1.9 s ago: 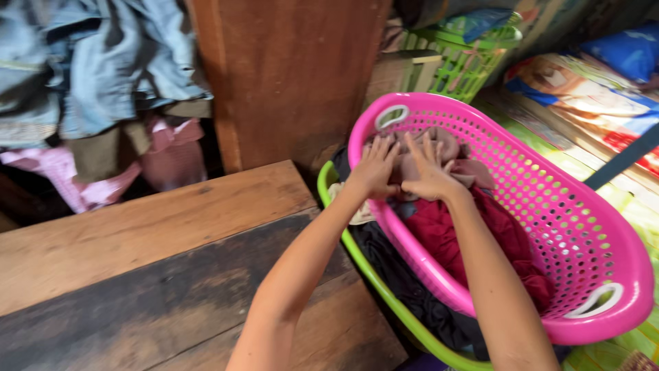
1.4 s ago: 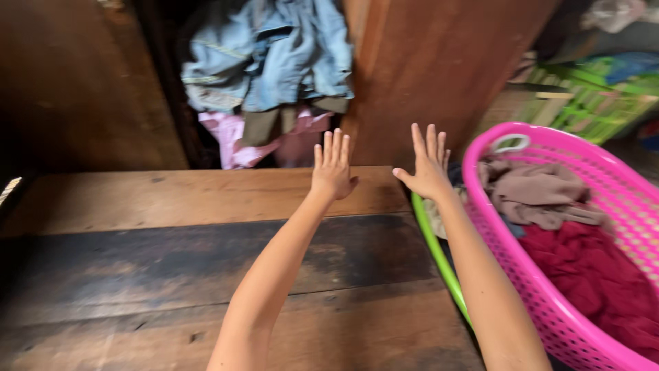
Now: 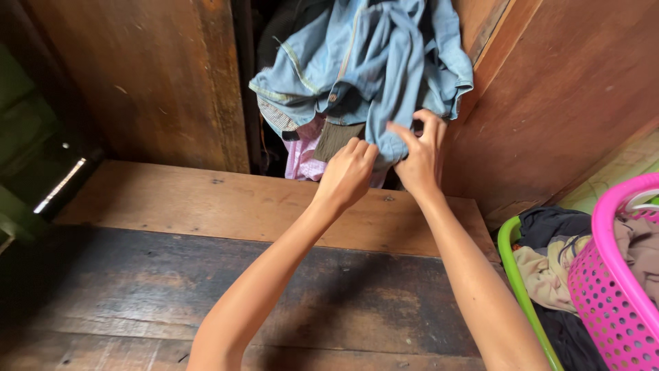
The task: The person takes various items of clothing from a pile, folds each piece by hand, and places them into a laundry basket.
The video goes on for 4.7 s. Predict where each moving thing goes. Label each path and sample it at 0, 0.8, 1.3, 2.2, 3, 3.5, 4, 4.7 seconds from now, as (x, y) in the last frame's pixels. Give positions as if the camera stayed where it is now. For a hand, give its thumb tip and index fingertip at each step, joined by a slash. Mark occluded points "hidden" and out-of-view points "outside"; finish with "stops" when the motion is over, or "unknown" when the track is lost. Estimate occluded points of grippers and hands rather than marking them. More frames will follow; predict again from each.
light blue denim shirt: (366, 67) (363, 91) (369, 105) (358, 169) (339, 231) (338, 241) (339, 236) outside
left hand: (366, 168)/(370, 158) (376, 183)/(361, 115) (361, 223)/(364, 186) (322, 250)/(350, 189) (345, 326)/(339, 234) (333, 270)/(345, 208) (332, 269)/(344, 224) outside
right hand: (398, 153)/(391, 126) (406, 269)/(404, 261) (420, 254)/(431, 190) (392, 325)/(393, 314) (367, 224)/(388, 191) (360, 275)/(363, 252) (367, 278)/(371, 240) outside

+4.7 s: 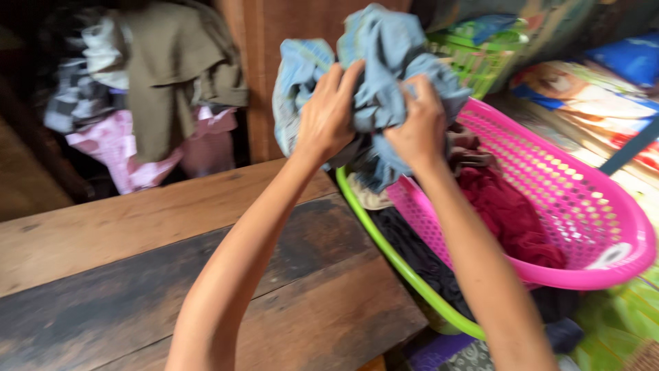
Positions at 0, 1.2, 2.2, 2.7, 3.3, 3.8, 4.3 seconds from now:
light blue denim shirt: (371, 88) (436, 179) (420, 140) stops
olive green shirt: (175, 67) (175, 67) (175, 67) (175, 67) (196, 66) (188, 73) (180, 72)
left hand: (345, 120)/(362, 63) (416, 196)/(429, 161) (236, 161)/(219, 117) (174, 164)/(136, 117) (162, 121)/(163, 100) (152, 141)/(157, 122) (167, 174)/(142, 137)
right hand: (389, 111)/(391, 84) (448, 200)/(456, 184) (295, 157)/(308, 103) (202, 147)/(181, 102) (208, 111)/(172, 94) (204, 132)/(166, 117) (189, 126)/(173, 101)

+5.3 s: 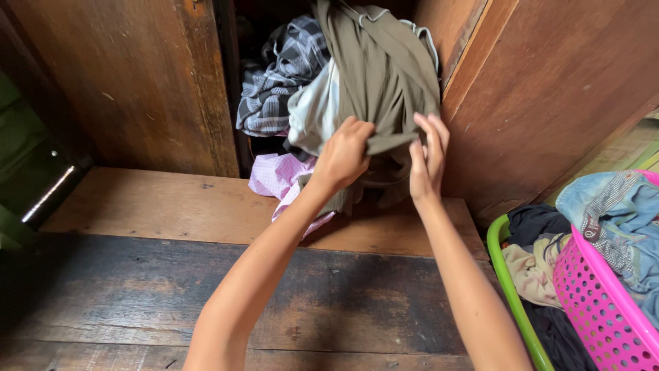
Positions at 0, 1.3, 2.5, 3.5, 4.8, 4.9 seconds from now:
olive green shirt: (383, 93) (340, 237) (400, 262) (460, 268) (645, 290) (638, 288)
left hand: (363, 151)/(370, 132) (331, 254)/(356, 214) (390, 308)/(353, 222) (425, 289)/(469, 233) (641, 253)/outside (630, 253)/(643, 238)
right hand: (414, 145)/(417, 120) (374, 274)/(381, 214) (419, 254)/(430, 225) (472, 292)/(489, 253) outside outside

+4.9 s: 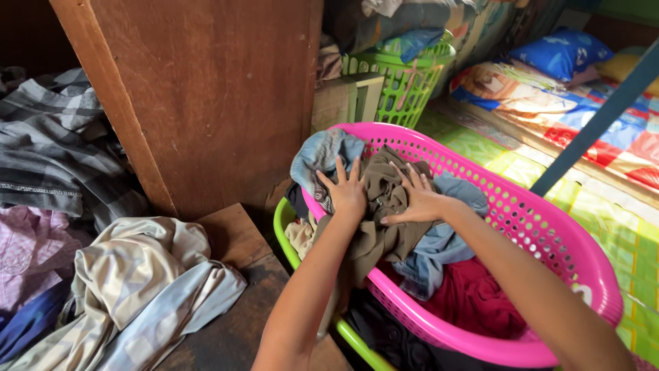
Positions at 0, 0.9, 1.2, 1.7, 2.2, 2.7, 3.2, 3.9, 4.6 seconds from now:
olive green shirt: (381, 211) (376, 197) (385, 199) (389, 184) (366, 195) stops
cream, pale blue and navy clothing bundle: (144, 289) (144, 289) (144, 289) (144, 289) (144, 289) (144, 289) (156, 301) (185, 267) (454, 174)
left hand: (359, 191)/(363, 175) (332, 274)/(350, 205) (336, 251)/(337, 235) (353, 197)/(355, 178) (334, 228)/(330, 195) (156, 362)/(99, 276) outside/(65, 326) (140, 305)/(120, 279) (426, 202)/(438, 156)
right hand: (385, 223)/(392, 163) (375, 240)/(356, 203) (371, 252)/(360, 231) (365, 225)/(361, 183) (357, 232)/(353, 187) (182, 330)/(162, 235) (134, 355)/(122, 294) (171, 302)/(168, 276) (453, 194)/(475, 164)

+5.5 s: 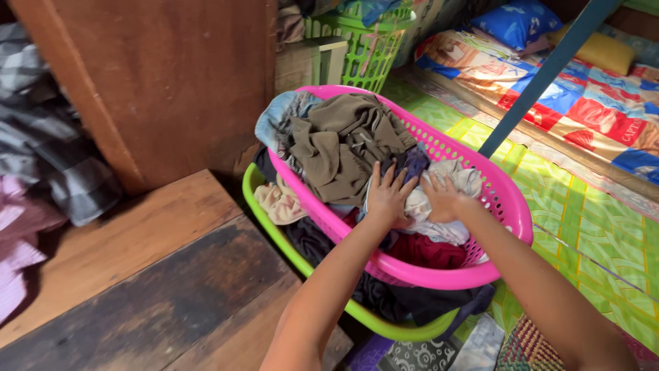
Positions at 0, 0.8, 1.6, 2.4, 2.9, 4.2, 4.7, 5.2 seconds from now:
dark gray large-check shirt: (46, 139) (46, 139) (46, 139) (5, 123) (5, 153) stops
left hand: (412, 224)/(416, 175) (58, 295)/outside outside outside outside outside outside outside
right hand: (428, 218)/(424, 176) (162, 239)/(134, 171) outside outside outside outside/(3, 351) outside outside

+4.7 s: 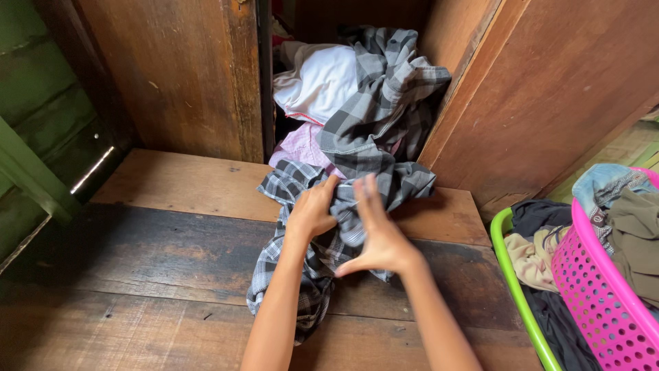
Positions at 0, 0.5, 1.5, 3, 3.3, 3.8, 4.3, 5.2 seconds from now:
black and white plaid shirt: (304, 242) (327, 238) (591, 206) outside outside stops
dark gray large-check shirt: (383, 113) (383, 113) (383, 113) (383, 113) (383, 113) (383, 113) (414, 89) (414, 115)
left hand: (327, 214)/(335, 180) (318, 242)/(324, 198) (544, 213)/(611, 158) (646, 260)/(657, 217) (634, 227)/(639, 178) (421, 172)/(424, 122) (344, 161)/(354, 128) (381, 251)/(400, 176)
right hand: (339, 277)/(360, 178) (323, 261)/(338, 202) (595, 212)/(658, 173) outside outside (483, 172)/(529, 114) (361, 192)/(385, 148) (408, 237)/(401, 224)

